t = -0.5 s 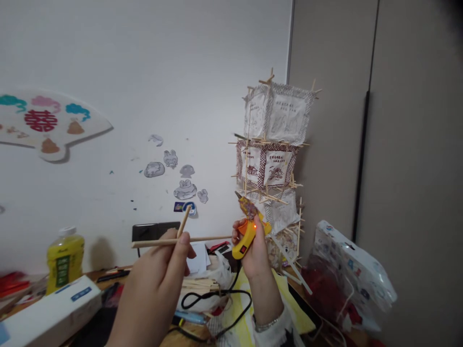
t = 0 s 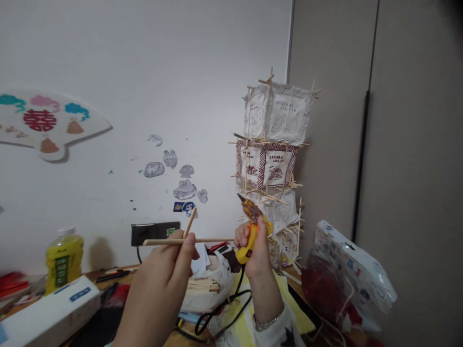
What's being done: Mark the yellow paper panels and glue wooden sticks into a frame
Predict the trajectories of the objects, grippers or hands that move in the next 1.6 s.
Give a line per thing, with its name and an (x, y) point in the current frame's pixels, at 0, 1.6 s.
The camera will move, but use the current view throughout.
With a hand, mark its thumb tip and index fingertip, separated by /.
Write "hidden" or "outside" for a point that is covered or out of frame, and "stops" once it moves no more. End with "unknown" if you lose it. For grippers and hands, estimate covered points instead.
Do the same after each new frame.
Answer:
yellow hot glue gun: (254, 221) (217, 236)
left hand: (196, 237)/(195, 260) (208, 241)/(211, 257)
right hand: (260, 215)/(249, 238) (220, 236)/(215, 239)

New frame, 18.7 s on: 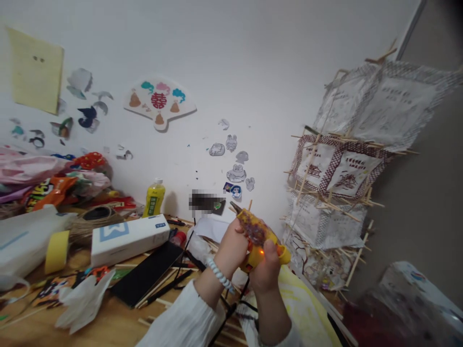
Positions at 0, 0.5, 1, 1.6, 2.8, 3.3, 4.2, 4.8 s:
yellow hot glue gun: (258, 236) (265, 235) (275, 229) hidden (269, 223) (267, 224) (273, 222) (279, 222)
wooden stick: (236, 213) (240, 215) (239, 213) (242, 212) (245, 216) (246, 217) (248, 219) (254, 219)
wooden stick: (249, 208) (255, 207) (229, 240) (234, 228) (232, 226) (233, 225) (234, 226) (235, 240)
left hand: (258, 227)/(256, 226) (259, 220)/(258, 227) (240, 205)/(243, 219) (245, 208)/(246, 226) (242, 210)/(243, 225) (243, 209)/(245, 225) (245, 212)/(246, 226) (252, 212)/(251, 228)
right hand: (266, 239)/(248, 223) (269, 241)/(248, 235) (288, 234)/(260, 234) unknown

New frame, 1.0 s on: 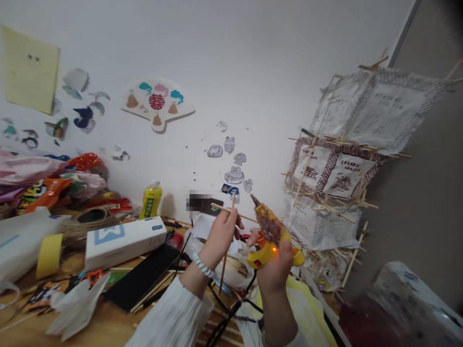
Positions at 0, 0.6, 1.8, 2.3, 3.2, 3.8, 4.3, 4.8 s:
yellow hot glue gun: (273, 231) hidden (267, 226) (265, 226) (271, 225) (277, 225) (296, 227) (278, 228)
wooden stick: (237, 215) (241, 215) (243, 218) (244, 219) (246, 221) (252, 221) (265, 228) (261, 247)
wooden stick: (227, 243) (232, 231) (230, 228) (231, 227) (232, 229) (233, 242) (235, 241) (232, 230)
left hand: (238, 208)/(241, 221) (243, 210)/(244, 228) (240, 212)/(241, 227) (242, 212)/(243, 227) (243, 215)/(244, 229) (250, 214)/(249, 231) (251, 225)/(254, 219) (245, 211)/(243, 215)

